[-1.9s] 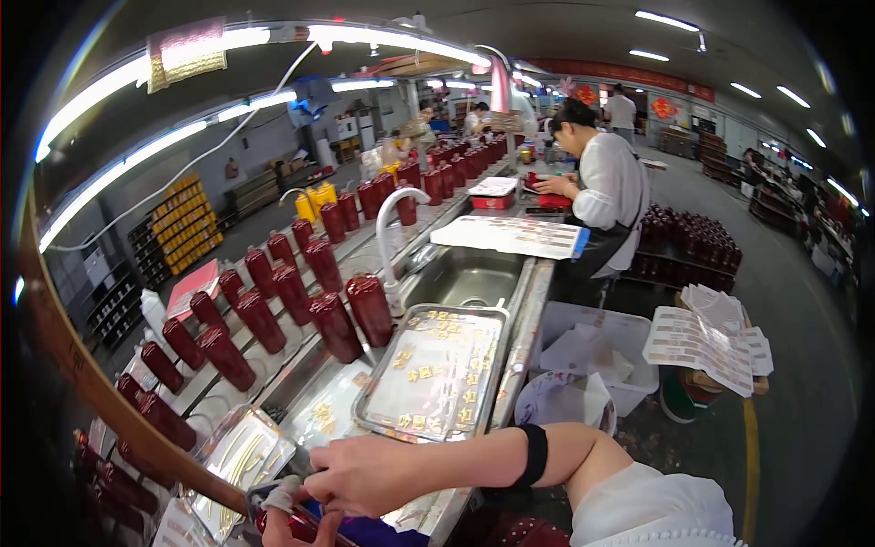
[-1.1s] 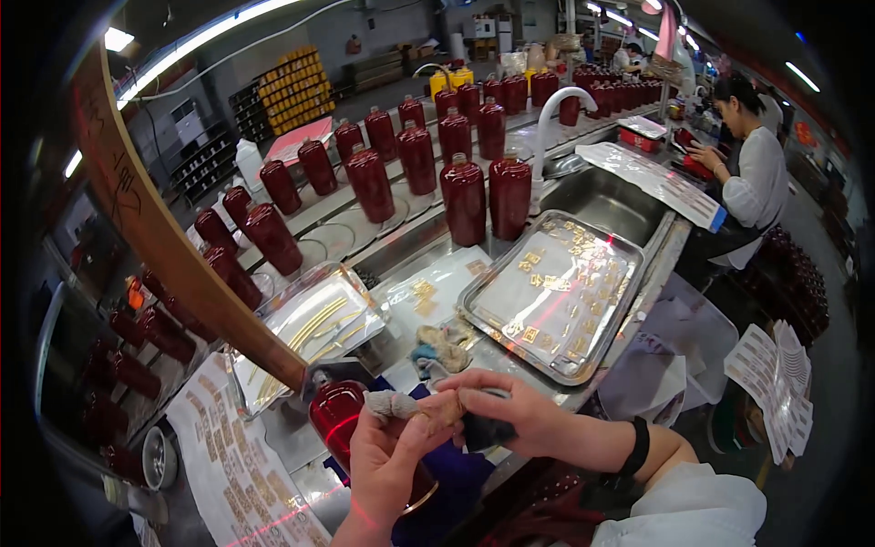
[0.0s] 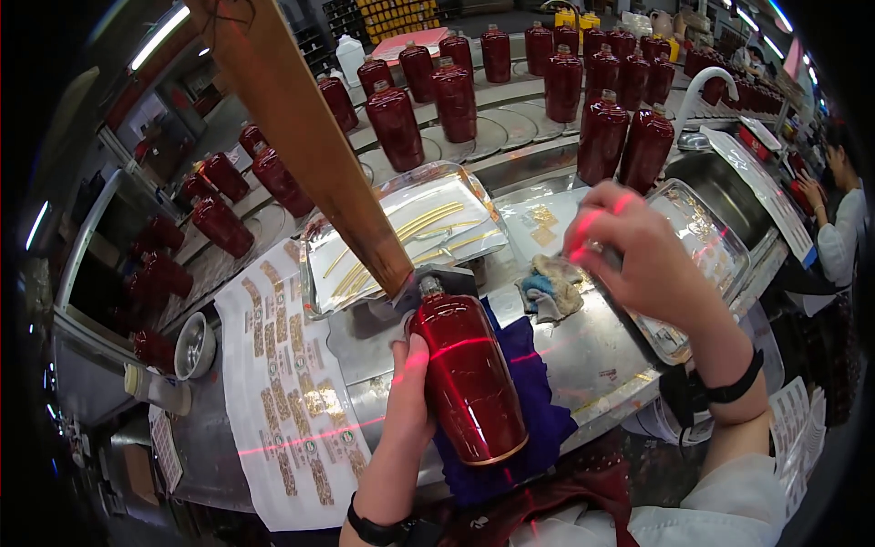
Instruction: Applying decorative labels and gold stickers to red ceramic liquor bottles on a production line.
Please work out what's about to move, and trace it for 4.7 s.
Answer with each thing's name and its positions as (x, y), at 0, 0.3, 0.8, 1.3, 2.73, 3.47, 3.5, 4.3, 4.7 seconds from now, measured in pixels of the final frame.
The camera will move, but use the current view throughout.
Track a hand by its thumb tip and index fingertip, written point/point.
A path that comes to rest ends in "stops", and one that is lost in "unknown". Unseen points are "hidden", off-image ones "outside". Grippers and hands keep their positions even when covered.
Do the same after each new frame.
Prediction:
dark flat squeegee: (610, 257) (519, 355) (516, 351) (515, 349) (516, 355) (514, 355) (514, 355) (526, 332) (497, 295)
left hand: (402, 336)/(435, 321) (398, 332)/(436, 316) (483, 385)/(415, 312) (444, 319)/(422, 294) (439, 322)/(424, 302) (440, 326)/(422, 301) (439, 325)/(421, 300) (411, 316)/(422, 297) (430, 325)/(430, 295)
right hand: (580, 256)/(581, 247) (519, 403)/(512, 396) (452, 325)/(438, 305) (472, 388)/(487, 304) (476, 399)/(487, 307) (472, 397)/(485, 308) (471, 396)/(485, 308) (487, 362)/(491, 289) (469, 316)/(463, 263)

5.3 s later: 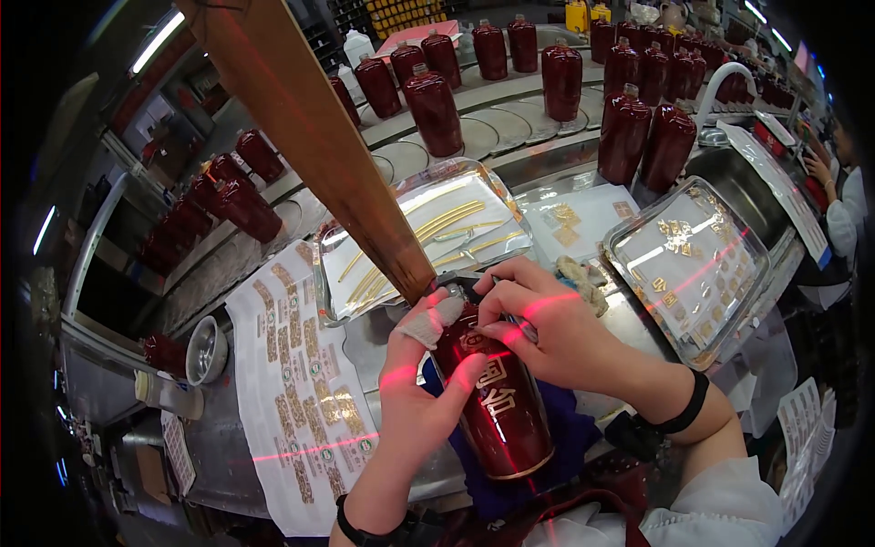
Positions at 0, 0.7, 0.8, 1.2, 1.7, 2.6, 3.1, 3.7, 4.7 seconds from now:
dark flat squeegee: (520, 325) hidden hidden hidden (555, 360) (543, 357) stops
gold character decal: (489, 372) (628, 257) (629, 249) (643, 242) (516, 431) (488, 370) (492, 373) (488, 378) (489, 381)
left hand: (477, 358)/(454, 309) (445, 390)/(416, 348) (440, 378)/(409, 335) (421, 355)/(410, 322) (431, 358)/(431, 316) (474, 329)/(453, 301) (473, 333)/(454, 303) (487, 373)/(452, 306) (471, 337)/(452, 309)
right hand: (493, 329)/(493, 321) (634, 239)/(642, 234) (636, 235)/(641, 233) (650, 217)/(652, 212) (523, 399)/(527, 385) (498, 402)/(511, 306) (502, 403)/(508, 306) (504, 412)/(511, 314) (499, 418)/(509, 312)

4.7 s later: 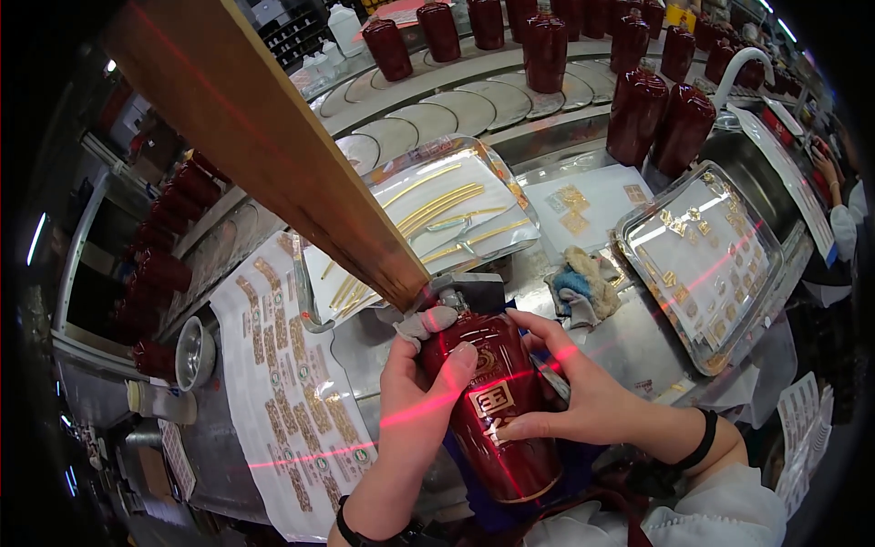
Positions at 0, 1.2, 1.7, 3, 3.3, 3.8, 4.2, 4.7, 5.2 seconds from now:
red ceramic liquor bottle: (494, 403) (493, 405) (494, 404) (496, 409) (494, 404) (497, 399) (476, 376) (457, 369) (438, 337)
dark flat squeegee: (551, 376) (551, 386) (521, 412) (520, 405) (584, 376) (562, 371) (535, 348) (480, 332) (486, 358)
gold character decal: (491, 398) (488, 397) (490, 396) (489, 394) (487, 385) (490, 386) (470, 375) hidden hidden
left hand: (470, 350)/(447, 315) (464, 338)/(449, 313) (476, 335)/(447, 307) (432, 368)/(448, 300) (470, 382)/(427, 309) (446, 373)/(428, 307) (464, 377)/(417, 314) (467, 383)/(422, 319) (472, 384)/(425, 323)
right hand: (503, 441)/(512, 315) (502, 443)/(517, 321) (520, 403)/(531, 395) (517, 399)/(495, 401) (568, 394)/(567, 365) (539, 393)/(537, 352) (514, 376)/(509, 338) (476, 353)/(471, 321) (473, 376)/(468, 345)

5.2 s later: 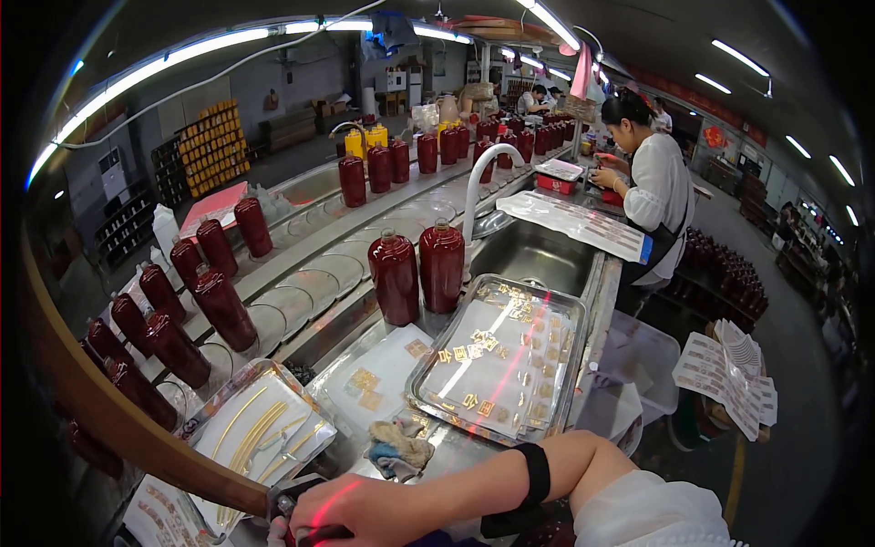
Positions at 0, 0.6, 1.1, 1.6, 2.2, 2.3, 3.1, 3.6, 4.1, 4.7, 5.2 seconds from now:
red ceramic liquor bottle: (295, 528) (300, 524) (301, 522) (317, 522) outside outside outside outside outside outside outside
dark flat squeegee: (325, 533) (317, 509) (323, 523) (322, 513) (321, 502) (323, 517) (316, 515) outside (409, 538) outside (462, 516)
left hand: outside/(285, 519) outside/(280, 526) outside/(279, 523) (303, 538)/(286, 519) outside/(284, 514) outside/(280, 517) (332, 541)/(283, 507) outside/(279, 511) outside/(289, 522) outside/(288, 529) outside
right hand: outside/(308, 529) (318, 527)/(302, 508) (334, 532)/(317, 510) outside (319, 517)/(300, 492) (326, 536)/(303, 514) (317, 528)/(300, 508) outside outside/(397, 535) outside (456, 532)/(444, 519)

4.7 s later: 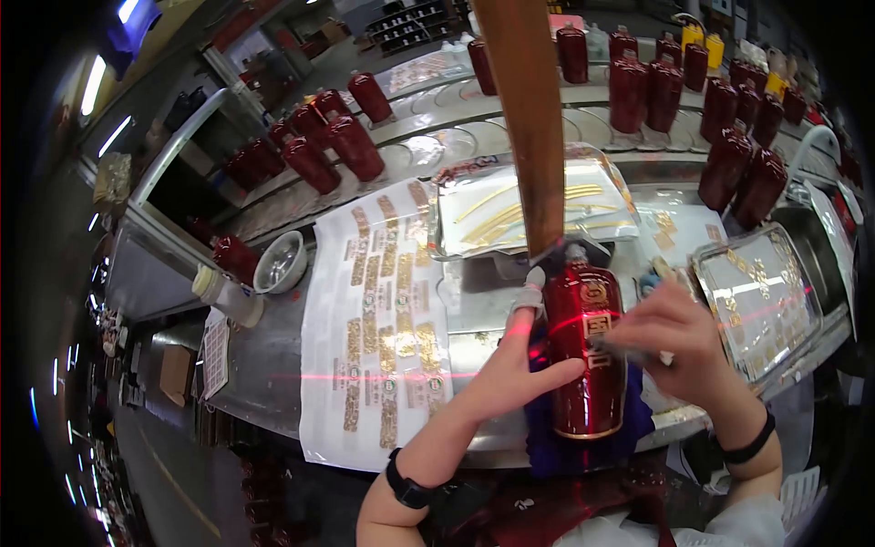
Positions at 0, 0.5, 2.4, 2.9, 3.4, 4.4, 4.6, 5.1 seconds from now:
dark flat squeegee: (629, 350) (674, 379) (651, 407) (677, 370) (712, 306) (690, 321) (685, 404) (673, 359)
gold band label with green seal: hidden hidden hidden hidden hidden (599, 383) (580, 434) (584, 386)
left hand: (576, 363)/(536, 283) (363, 277)/(329, 272) unknown
right hand: (628, 349)/(614, 333) (655, 389)/(662, 368) (653, 412)/(652, 393) (643, 409)/(646, 387) (694, 314)/(720, 298) (674, 366)/(669, 352) (660, 432)/(658, 423) (646, 373)/(648, 368)

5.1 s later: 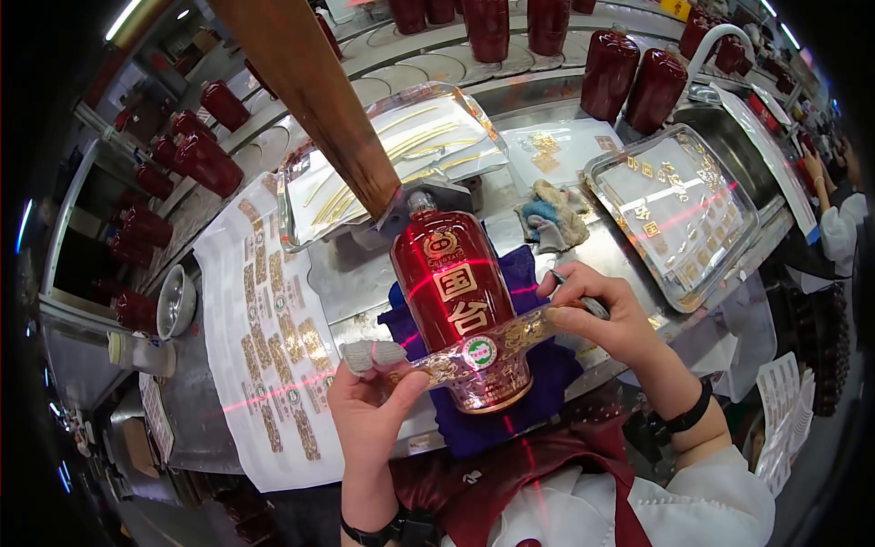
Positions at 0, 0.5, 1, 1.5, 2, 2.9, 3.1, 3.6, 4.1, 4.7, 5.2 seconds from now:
dark flat squeegee: (582, 297) (563, 290) (538, 302) (532, 300) (532, 299) (535, 298) (542, 314) (536, 317) (541, 311) (537, 316) (574, 343)
left hand: (422, 379)/(392, 351) (402, 342)/(356, 298) (467, 379)/(399, 292) (450, 361)/(411, 294) (447, 361)/(414, 293) (448, 369)/(419, 302) (471, 403)/(421, 299) (482, 400)/(423, 301) (454, 385)/(420, 302) (484, 409)/(421, 299) (464, 359)/(419, 294)
right hand: (553, 320)/(554, 313) (532, 352)/(518, 246) (515, 368)/(495, 252) (505, 349)/(489, 252) (506, 350)/(490, 249) (512, 353)/(489, 250) (521, 383)/(499, 260) (513, 381)/(498, 258) (516, 371)/(498, 256) (516, 385)/(497, 258) (544, 364)/(551, 322)

